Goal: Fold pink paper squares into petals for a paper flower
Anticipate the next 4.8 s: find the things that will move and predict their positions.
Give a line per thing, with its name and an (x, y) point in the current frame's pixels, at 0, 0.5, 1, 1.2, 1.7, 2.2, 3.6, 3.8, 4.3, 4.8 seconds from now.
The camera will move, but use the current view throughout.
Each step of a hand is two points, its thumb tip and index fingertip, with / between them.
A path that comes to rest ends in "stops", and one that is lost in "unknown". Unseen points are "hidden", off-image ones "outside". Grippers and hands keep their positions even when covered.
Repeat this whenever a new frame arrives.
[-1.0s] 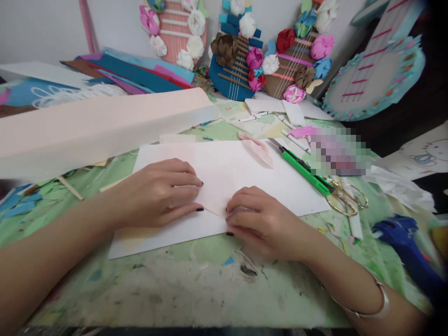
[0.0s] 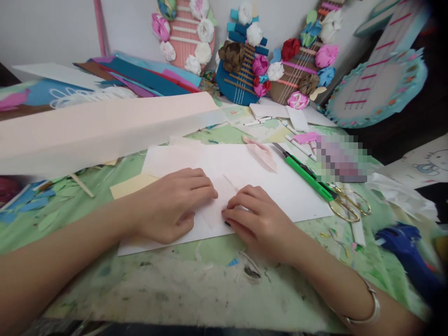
left hand: (196, 215)/(218, 205) (210, 203)/(218, 205) (207, 208)/(214, 218) (208, 205)/(216, 220) (215, 206)/(223, 211) (215, 206)/(222, 206) (216, 209)/(222, 221) (216, 209)/(221, 222) (216, 212)/(221, 224) (214, 222)/(215, 228)
right hand: (231, 218)/(225, 219) (227, 226)/(224, 210) (242, 210)/(235, 214) (241, 215)/(234, 224) (236, 212)/(226, 216) stops

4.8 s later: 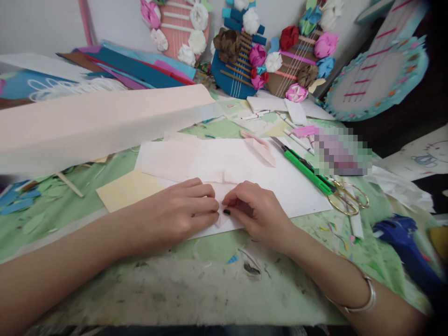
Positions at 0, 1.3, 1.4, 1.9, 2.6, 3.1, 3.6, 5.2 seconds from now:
pale pink tissue paper square: (220, 203) (217, 202) (216, 199) (218, 199) (219, 200) (220, 200) (223, 199) (222, 194)
right hand: (232, 207)/(226, 210) (231, 208)/(218, 213) (232, 208)/(218, 213) (231, 208)/(226, 200) (230, 206)/(228, 202) (233, 209)/(235, 203) (242, 203)/(243, 197) (251, 195)/(241, 190)

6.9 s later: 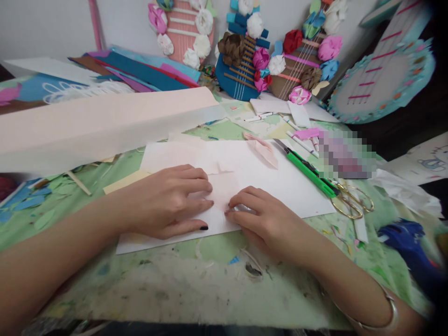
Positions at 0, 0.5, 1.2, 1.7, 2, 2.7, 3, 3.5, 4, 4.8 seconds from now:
pale pink tissue paper square: (221, 193) (220, 192) (220, 191) (218, 191) (218, 190) (222, 202) (222, 202) (228, 193) (226, 189) (227, 188)
right hand: (241, 221)/(231, 224) (241, 220)/(231, 224) (242, 220)/(229, 224) (242, 220)/(229, 226) (243, 220)/(231, 225) (252, 205)/(246, 204) (246, 209)/(241, 213) (249, 197)/(242, 200) (246, 200)/(243, 194) (249, 196)/(243, 198)

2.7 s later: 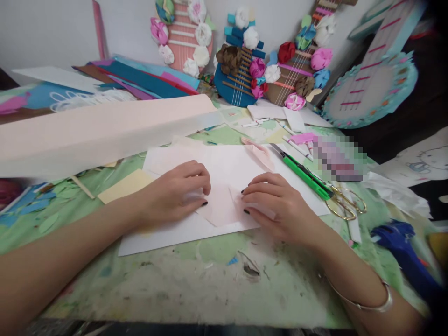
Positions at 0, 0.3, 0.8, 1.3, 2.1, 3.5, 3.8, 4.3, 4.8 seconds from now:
pale pink tissue paper square: (221, 204) (221, 205) (226, 196) (224, 192) stops
left hand: (203, 196)/(207, 196) (204, 200)/(209, 190) (210, 206)/(214, 207) (213, 200)/(216, 201) (206, 199)/(212, 206) (210, 198)/(207, 201) (210, 198)/(207, 204) (209, 200)/(208, 203) (207, 199)/(215, 200)
right hand: (249, 207)/(244, 206) (243, 211)/(238, 215) (246, 200)/(240, 203) (243, 202)/(240, 197) (246, 199)/(241, 201) (244, 197)/(246, 200) stops

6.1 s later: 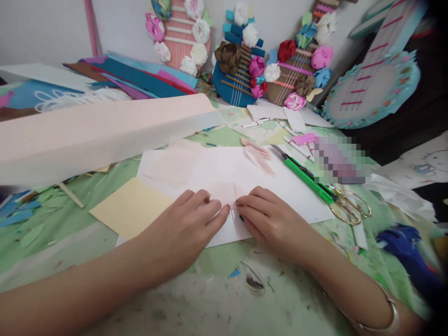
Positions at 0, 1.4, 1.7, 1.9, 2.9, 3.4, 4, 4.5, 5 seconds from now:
pale pink tissue paper square: (223, 196) (223, 197) (224, 197) (224, 197) (230, 197) (232, 196) (233, 196) (232, 201) (235, 195)
left hand: (209, 223)/(227, 210) (208, 220)/(217, 223) (207, 219)/(208, 226) (207, 218)/(204, 225) (209, 209)/(211, 185) (224, 238)/(231, 223) (222, 210)/(222, 211) (222, 211)/(224, 209) (225, 203)/(224, 207)
right hand: (246, 217)/(238, 220) (251, 219)/(242, 223) (249, 219)/(244, 224) (251, 220)/(245, 224) (249, 222)/(233, 202) (252, 207)/(239, 208) (248, 202)/(243, 205) stops

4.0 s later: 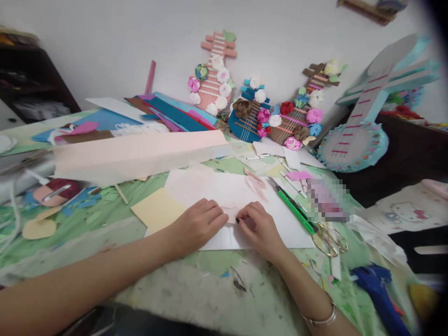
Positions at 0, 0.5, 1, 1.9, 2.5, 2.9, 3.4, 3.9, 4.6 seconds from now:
left hand: (222, 222)/(222, 223) (222, 222)/(224, 222) (225, 217)/(224, 220) (213, 207)/(215, 213) (213, 213)/(213, 218) (214, 210)/(211, 215) (212, 212)/(211, 215) (211, 211)/(214, 211) (211, 227)/(217, 223)

